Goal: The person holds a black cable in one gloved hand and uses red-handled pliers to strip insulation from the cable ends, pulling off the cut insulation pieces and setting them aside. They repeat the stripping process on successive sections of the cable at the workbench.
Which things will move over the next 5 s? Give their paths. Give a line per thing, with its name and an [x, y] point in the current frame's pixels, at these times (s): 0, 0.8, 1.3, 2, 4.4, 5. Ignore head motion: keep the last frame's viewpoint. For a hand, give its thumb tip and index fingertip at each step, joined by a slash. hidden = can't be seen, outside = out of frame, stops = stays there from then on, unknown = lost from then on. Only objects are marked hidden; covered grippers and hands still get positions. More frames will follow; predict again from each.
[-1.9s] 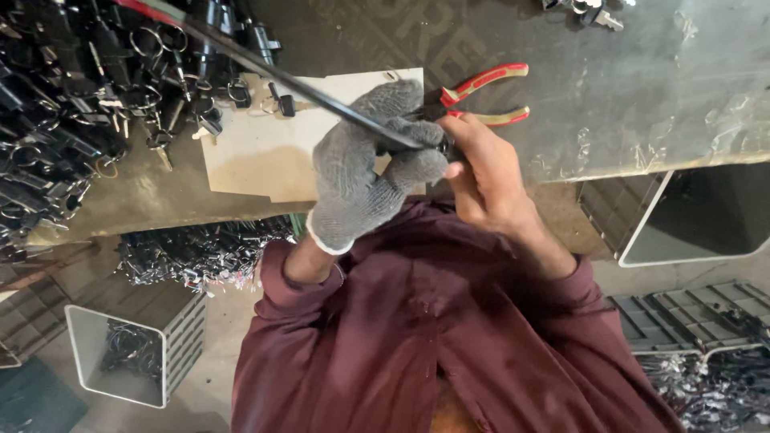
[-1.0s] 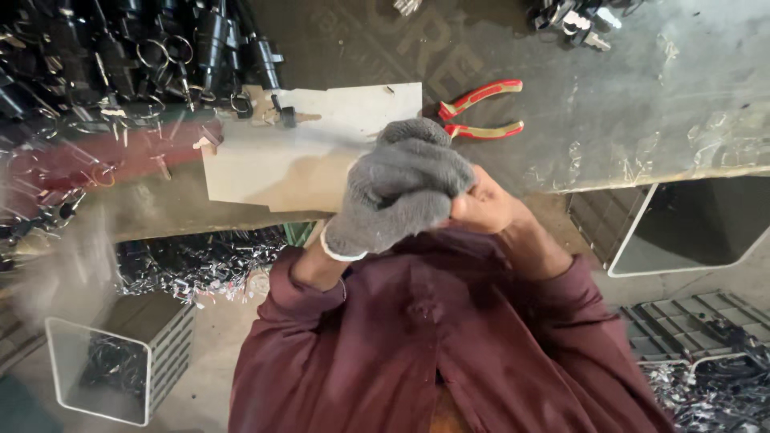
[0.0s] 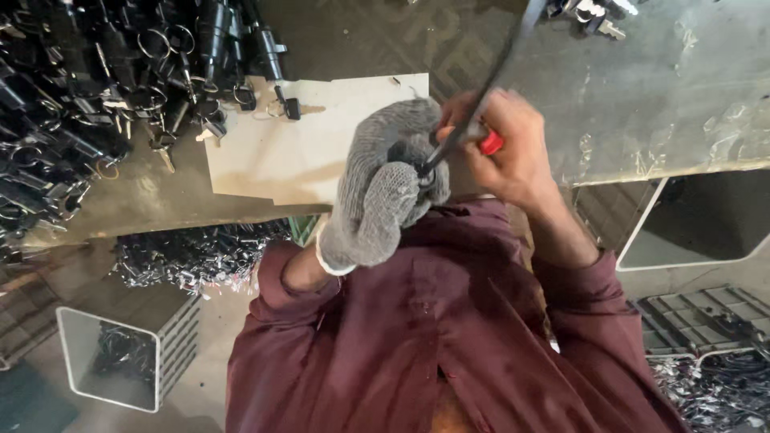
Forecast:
red-handled needle-nose pliers: [479, 138] [451, 181] [467, 171] [479, 169] [481, 87] [481, 87]
black cable with ignition switch: [455, 137] [444, 155] [459, 142] [481, 128] hidden hidden
left hand: [410, 178]/[424, 141] [435, 207]/[411, 145] [445, 197]/[418, 139] [430, 179]/[430, 138] [473, 139]/[460, 72] [387, 142]/[421, 120]
right hand: [450, 137]/[463, 126] [436, 174]/[438, 154] [446, 160]/[454, 138] [462, 162]/[487, 144] unknown

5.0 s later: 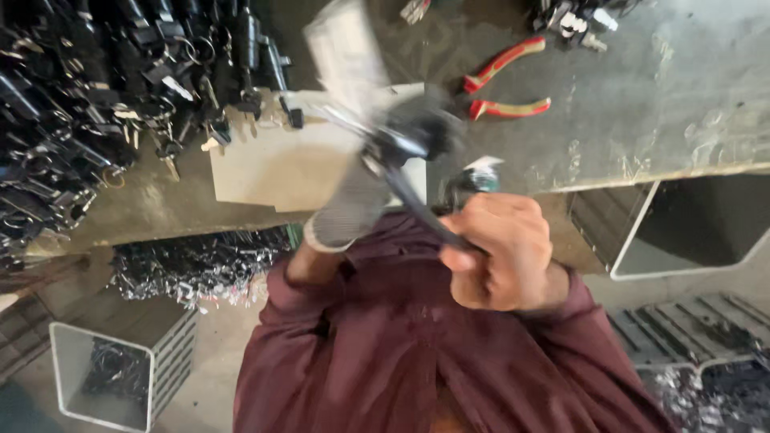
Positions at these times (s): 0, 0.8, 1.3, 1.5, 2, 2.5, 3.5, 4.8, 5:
black cable with ignition switch: [445, 232] [544, 256] [474, 149] [398, 118] [359, 155] [366, 143] [397, 125] [385, 191] [430, 156]
left hand: [384, 144]/[417, 123] [516, 280]/[522, 248] [427, 193]/[452, 172] [408, 156]/[419, 128] [409, 175]/[385, 144] [433, 175]/[411, 145] [425, 160]/[395, 111] [430, 227]/[436, 201] [439, 187]/[442, 171]
right hand: [430, 244]/[437, 231] [701, 248]/[634, 239] [704, 40]/outside [436, 135]/[417, 112] [421, 183]/[429, 128] [434, 172]/[437, 139] [441, 165]/[431, 142] [440, 206]/[417, 186] [447, 193]/[414, 164]

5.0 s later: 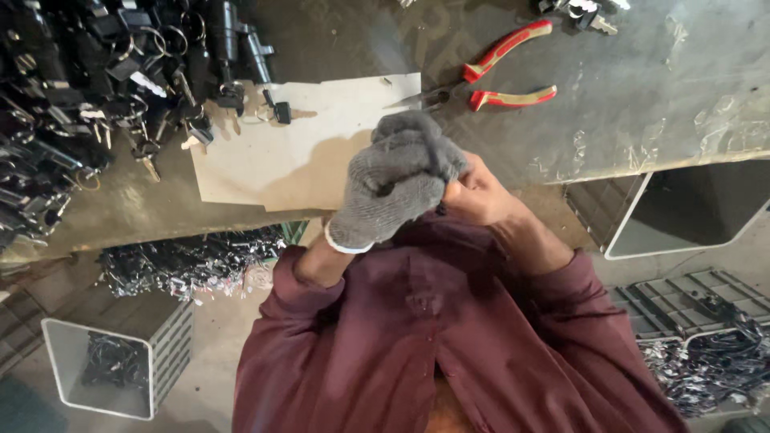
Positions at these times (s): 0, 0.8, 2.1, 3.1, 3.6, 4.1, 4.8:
red-handled needle-nose pliers: [474, 88] [539, 86] [460, 166] [452, 161] [473, 82] stops
black cable with ignition switch: [431, 154] [466, 126] [464, 130] [459, 154] hidden hidden hidden
black cable with ignition switch: hidden hidden hidden hidden hidden [542, 81] [390, 219]
left hand: [442, 189]/[444, 172] [424, 182]/[437, 147] [413, 181]/[401, 142] [430, 194]/[418, 127] [176, 127]/[0, 91] [473, 161]/[460, 83] [371, 168]/[380, 135]
right hand: [449, 192]/[414, 160] [478, 123]/[496, 92] [454, 167]/[467, 146] [434, 167]/[444, 133] unknown

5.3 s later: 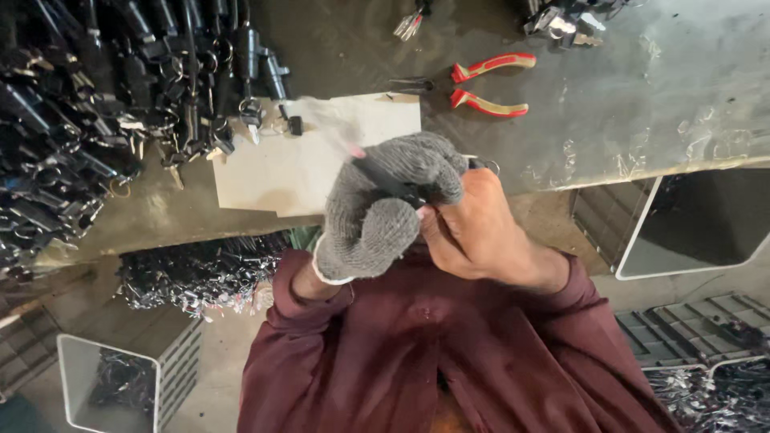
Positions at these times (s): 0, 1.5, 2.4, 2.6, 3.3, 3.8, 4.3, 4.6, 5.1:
red-handled needle-nose pliers: [462, 87] [462, 87] [462, 87] [462, 87] [462, 87] [463, 91] [469, 154] [457, 166] [460, 168]
black cable with ignition switch: [399, 190] [370, 153] [452, 130] [437, 135] [447, 133] [419, 116] [474, 165] [458, 161] [464, 152]
left hand: [381, 200]/[387, 176] [422, 172]/[407, 153] [442, 174]/[428, 129] [448, 193]/[446, 139] [449, 178]/[454, 160] [403, 160]/[416, 145] [455, 224]/[440, 147] [435, 213]/[423, 137] [443, 204]/[417, 141]
right hand: [421, 213]/[408, 179] [437, 170]/[437, 138] [458, 160]/[437, 146] [443, 178]/[434, 176] [464, 190]/[428, 171] [453, 121]/[488, 69] [447, 170]/[463, 140] [425, 160]/[470, 152] [437, 161]/[460, 149]

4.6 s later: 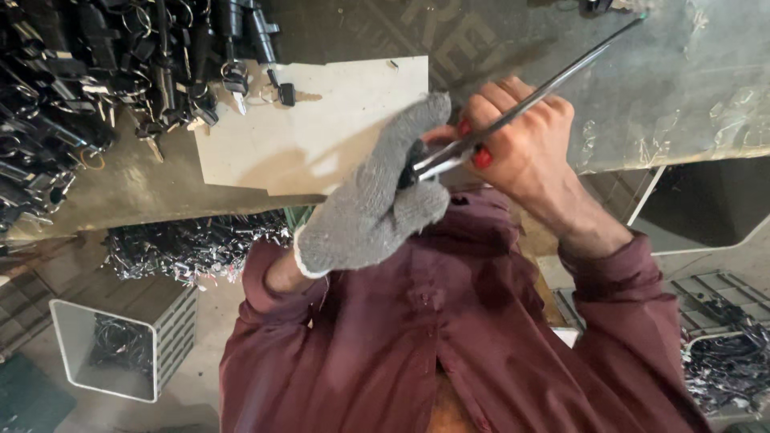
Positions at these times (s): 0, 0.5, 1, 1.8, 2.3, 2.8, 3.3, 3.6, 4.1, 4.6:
red-handled needle-nose pliers: [470, 147] [474, 151] [475, 159] [465, 157] [463, 102] stops
black cable with ignition switch: [472, 141] [478, 130] [469, 125] [473, 149] hidden hidden hidden hidden hidden hidden
black cable with ignition switch: hidden hidden hidden hidden hidden [607, 58] [537, 83] [523, 130] [432, 120] [528, 186]
left hand: [442, 199]/[432, 110] [450, 187]/[426, 116] [421, 166]/[417, 131] [439, 187]/[437, 116] [192, 73]/outside [519, 151]/[493, 60] [470, 181]/[473, 157] [437, 197]/[427, 126] [448, 200]/[461, 194] [492, 207]/[493, 180]
right hand: [431, 135]/[483, 129] [444, 138]/[472, 125] [463, 170]/[477, 149] [441, 156]/[452, 128] unknown

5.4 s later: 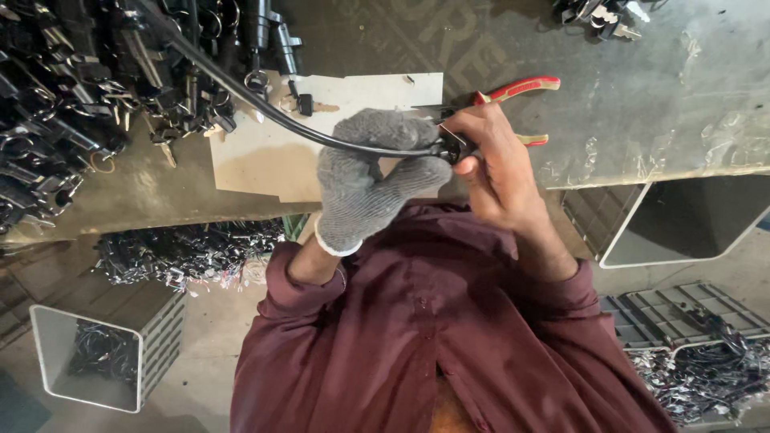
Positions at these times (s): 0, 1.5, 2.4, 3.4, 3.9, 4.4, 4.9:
red-handled needle-nose pliers: [487, 106] [487, 106] [484, 126] [467, 154] [474, 163] [468, 175] [471, 172]
black cable with ignition switch: [379, 150] [406, 175] [412, 108] [464, 133] [465, 136] [466, 132] [494, 166]
left hand: [438, 172]/[412, 138] [447, 222]/[466, 182] [408, 143]/[417, 122] [438, 188]/[422, 118] [435, 185]/[416, 137] [424, 166]/[425, 130] [449, 203]/[458, 142]
right hand: [453, 165]/[453, 129] [458, 214]/[421, 183] [463, 148]/[496, 94] [451, 151]/[459, 134] [459, 161]/[487, 153] [438, 190]/[463, 157] [422, 154]/[459, 142]

